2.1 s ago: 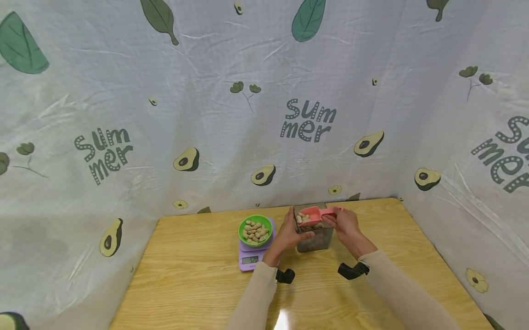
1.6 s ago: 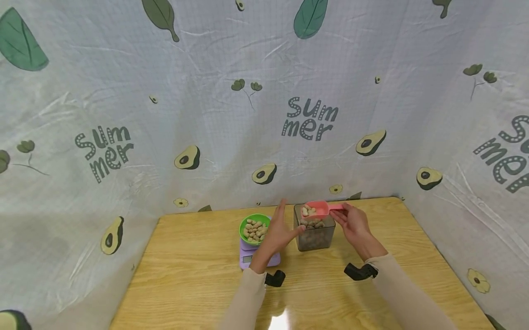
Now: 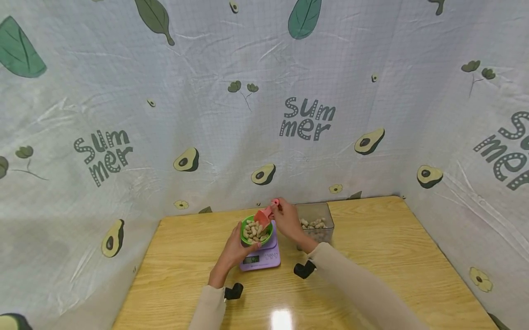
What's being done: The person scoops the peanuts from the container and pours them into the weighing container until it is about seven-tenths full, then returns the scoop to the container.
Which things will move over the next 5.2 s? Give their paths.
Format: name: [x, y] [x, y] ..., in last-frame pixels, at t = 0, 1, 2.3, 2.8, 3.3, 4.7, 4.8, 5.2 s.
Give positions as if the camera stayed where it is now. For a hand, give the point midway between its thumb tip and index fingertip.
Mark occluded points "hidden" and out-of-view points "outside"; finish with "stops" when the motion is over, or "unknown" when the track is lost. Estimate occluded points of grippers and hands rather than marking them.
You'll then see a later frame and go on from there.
pink plastic scoop: [264, 215] [318, 208] [308, 218] [310, 220] [310, 216] [311, 206] [308, 206] [292, 207]
left hand: [246, 232] [297, 215] [299, 220] [299, 220] [300, 219] [279, 210] [273, 210] [251, 217]
right hand: [267, 205] [333, 196] [306, 208] [311, 208] [321, 203] [328, 198] [323, 197] [309, 198]

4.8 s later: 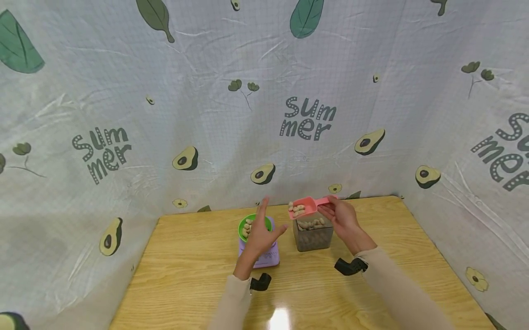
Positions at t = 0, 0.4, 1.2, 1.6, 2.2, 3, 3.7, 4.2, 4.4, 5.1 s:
pink plastic scoop: [308, 205] [292, 206] [274, 215] [261, 217] [302, 202] [317, 211] [308, 221] stops
left hand: [273, 210] [251, 216] [248, 230] [247, 231] [260, 219] [299, 217] stops
right hand: [323, 197] [309, 198] [286, 203] [263, 208] [319, 193] [321, 199] [307, 206] [304, 209] [303, 210] [309, 207]

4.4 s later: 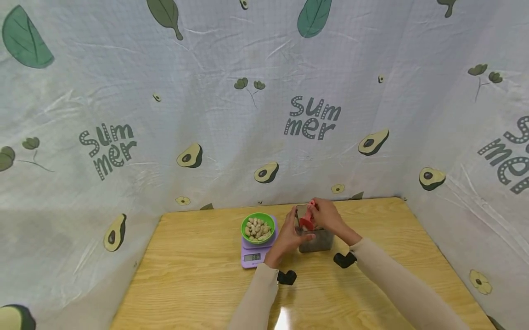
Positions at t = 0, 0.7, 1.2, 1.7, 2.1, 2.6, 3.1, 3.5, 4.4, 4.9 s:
pink plastic scoop: [308, 220] [311, 221] [315, 218] [318, 214] [322, 213] [307, 218] [307, 222] [315, 220] [324, 210] [319, 202]
left hand: [301, 219] [302, 219] [301, 220] [301, 219] [300, 218] [299, 218] [302, 218] [301, 219] [298, 216] [282, 211]
right hand: [306, 209] [313, 207] [326, 204] [334, 205] [340, 207] [307, 206] [306, 212] [321, 205] [340, 203] [337, 195]

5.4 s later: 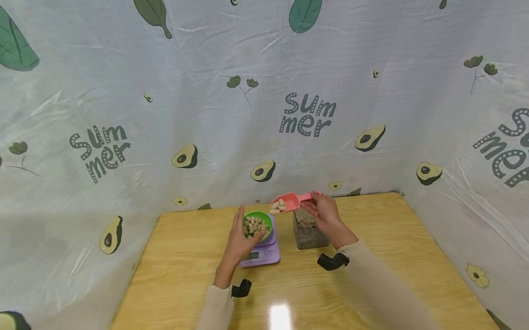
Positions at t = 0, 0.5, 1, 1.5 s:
pink plastic scoop: [289, 202] [274, 207] [264, 210] [277, 202]
left hand: [251, 217] [247, 227] stops
right hand: [307, 193] [289, 196] [269, 199] [285, 192]

